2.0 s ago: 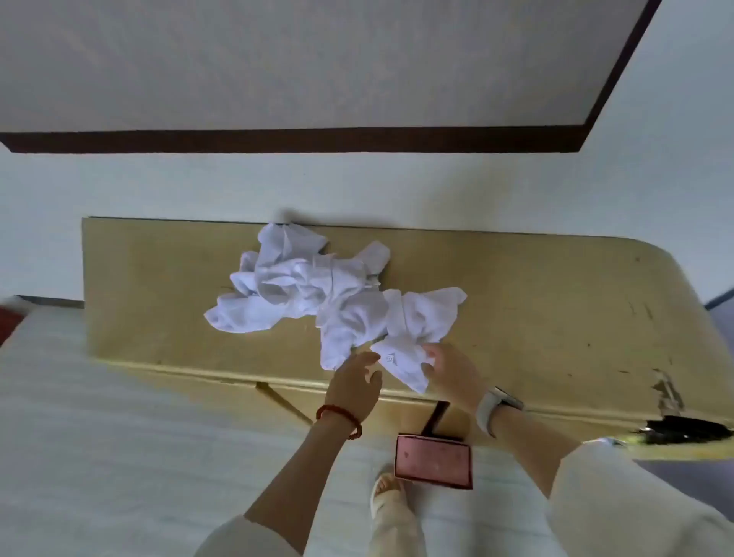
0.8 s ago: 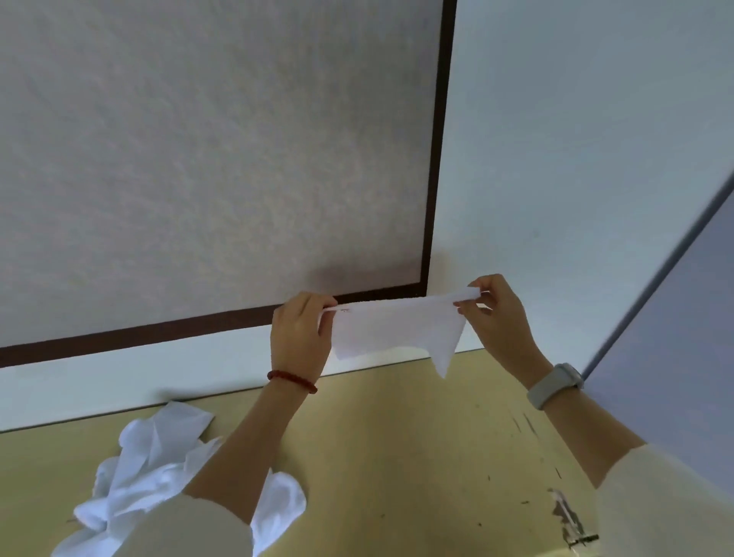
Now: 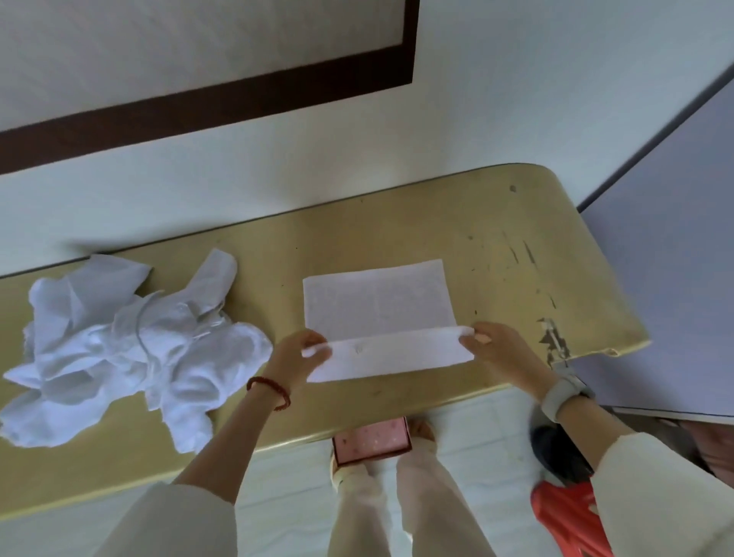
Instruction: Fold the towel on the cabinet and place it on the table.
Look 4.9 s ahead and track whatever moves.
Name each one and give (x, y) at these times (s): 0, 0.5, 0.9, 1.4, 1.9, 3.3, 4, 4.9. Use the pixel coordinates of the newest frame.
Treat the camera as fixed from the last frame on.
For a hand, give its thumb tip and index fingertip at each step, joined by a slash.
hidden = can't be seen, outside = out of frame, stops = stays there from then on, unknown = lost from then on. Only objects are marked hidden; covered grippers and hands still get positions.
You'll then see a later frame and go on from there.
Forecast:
small white towel with emblem: (384, 324) (378, 305) (377, 303) (377, 303) (378, 297) (362, 287) stops
left hand: (330, 346)/(328, 345) (307, 276)/(308, 276) (310, 276)/(312, 275) (302, 277)/(306, 272) (328, 281)/(323, 266) (361, 365)/(354, 340) (333, 344)/(345, 341) (337, 349)/(343, 350)
right hand: (463, 336)/(477, 352) (442, 265)/(438, 267) (437, 266)/(437, 258) (440, 258)/(436, 260) (427, 272)/(421, 259) (417, 339)/(412, 337) (403, 340)/(402, 341) (408, 342)/(403, 343)

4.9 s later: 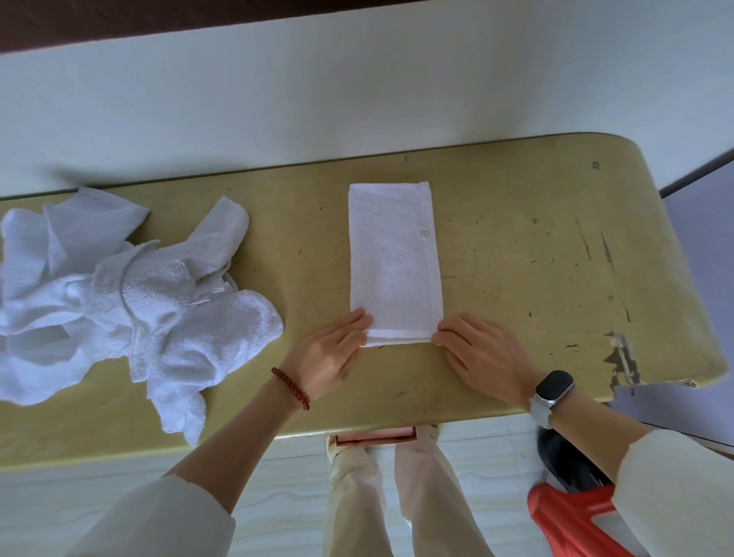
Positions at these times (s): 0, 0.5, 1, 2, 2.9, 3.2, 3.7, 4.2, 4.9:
small white towel with emblem: (396, 263) (394, 265) (399, 276) (399, 313) (387, 295) (386, 294) (380, 290) (386, 289) (366, 270)
left hand: (358, 337)/(365, 339) (354, 341)/(362, 342) (358, 356)/(366, 358) (363, 290)/(369, 295) (328, 259)/(328, 266) (327, 264)/(329, 269) (374, 306)/(360, 278) (380, 310)/(360, 278) (350, 303)/(301, 272)
right hand: (446, 341)/(438, 339) (447, 354)/(442, 349) (453, 362)/(443, 360) (450, 306)/(444, 302) (413, 241)/(414, 241) (410, 240)/(414, 232) (400, 290)/(390, 262) (416, 265)/(421, 263) (374, 267)/(376, 259)

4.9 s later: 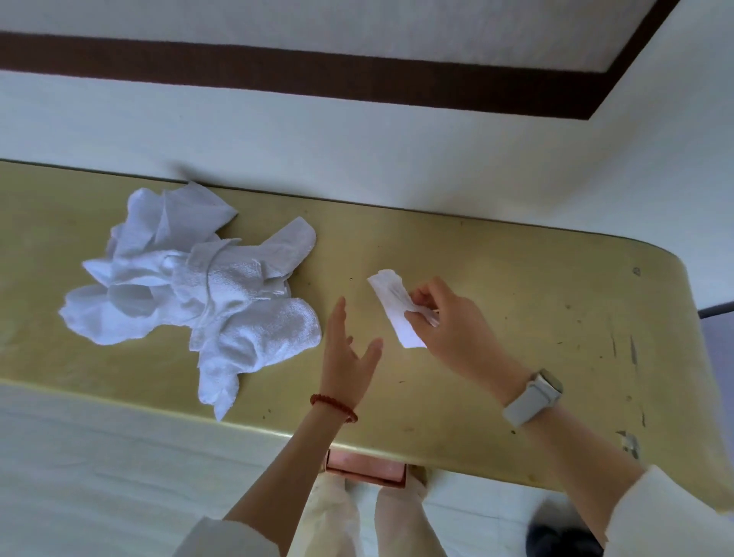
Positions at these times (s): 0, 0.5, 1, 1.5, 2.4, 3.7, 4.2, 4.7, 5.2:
small white towel with emblem: (400, 309) outside hidden hidden hidden hidden hidden hidden hidden
left hand: (377, 334)/(341, 296) outside unknown
right hand: (409, 308)/(412, 302) outside unknown

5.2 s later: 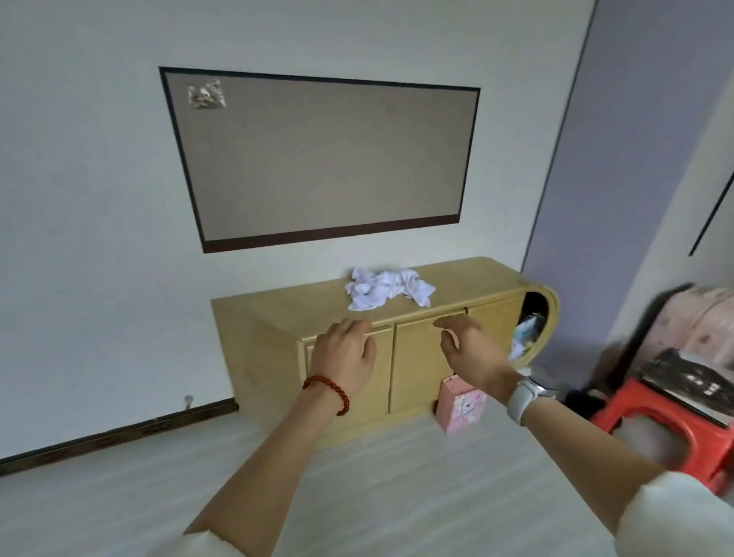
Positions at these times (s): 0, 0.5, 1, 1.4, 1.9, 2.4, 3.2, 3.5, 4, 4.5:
small white terry towel: (393, 283) (393, 283) (393, 283) (393, 283) (408, 278) (473, 219) (466, 284) (465, 287) stops
left hand: (367, 335)/(367, 323) (427, 257)/(428, 262) (416, 274)/(418, 272) (399, 282)/(408, 273) (420, 262)/(416, 262) (455, 204)/(458, 203) (450, 272)/(449, 272) (448, 266)/(449, 268) (449, 269)/(449, 271) (461, 272)/(460, 275)
right hand: (444, 335)/(433, 324) (470, 263)/(465, 259) (451, 275)/(445, 274) (411, 293)/(416, 287) (428, 260)/(425, 265) (494, 207)/(489, 207) (491, 279)/(490, 283) (493, 274)/(492, 277) (494, 280)/(494, 282) (478, 279)/(477, 279)

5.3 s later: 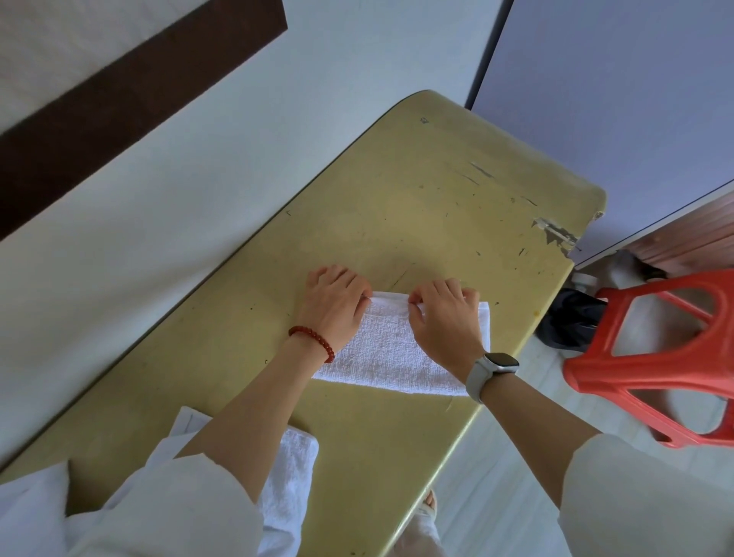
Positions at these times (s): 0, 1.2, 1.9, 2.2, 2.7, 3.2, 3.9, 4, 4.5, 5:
small white terry towel: (388, 343) (393, 333) (381, 325) (380, 319) (419, 331) (432, 356) (440, 333) (441, 323) (439, 313) (439, 310)
left hand: (361, 305)/(363, 303) (373, 319)/(373, 300) (361, 307)/(363, 277) (410, 392)/(397, 354) (386, 407)/(396, 393) (393, 425)/(396, 422) (400, 308)/(394, 324) (404, 291)/(399, 314) (399, 266)/(396, 292) (407, 278)/(390, 271)
right hand: (418, 303)/(417, 307) (448, 334)/(434, 308) (445, 371)/(440, 344) (477, 419)/(451, 377) (478, 413)/(463, 404) (485, 416)/(474, 408) (488, 310)/(482, 300) (488, 293)/(480, 289) (488, 274)/(481, 273) (477, 280)/(495, 257)

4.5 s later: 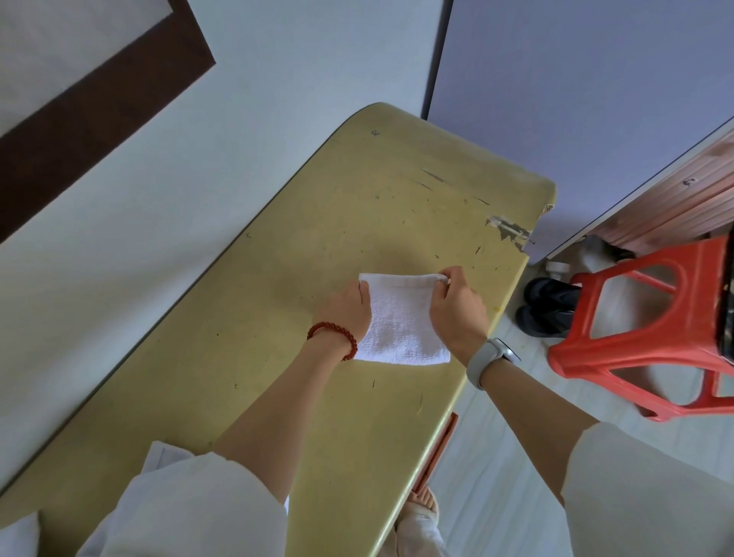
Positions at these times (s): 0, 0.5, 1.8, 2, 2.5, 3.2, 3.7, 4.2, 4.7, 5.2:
small white terry towel: (401, 319) (401, 317) (397, 320) (400, 320) (396, 321) (396, 320) (385, 320) (383, 300) hidden hidden
left hand: (359, 277)/(360, 302) (366, 288)/(351, 283) (354, 326)/(354, 306) (353, 332)/(357, 312) (389, 335)/(376, 287) (383, 332)/(366, 299) (361, 319)/(341, 290) (327, 294)/(319, 287) unknown
right hand: (444, 276)/(439, 276) (434, 284)/(450, 259) (436, 325)/(426, 305) (442, 323)/(437, 309) (406, 327)/(405, 296) (419, 309)/(430, 304) (419, 306)/(408, 296) (446, 291)/(440, 274) unknown

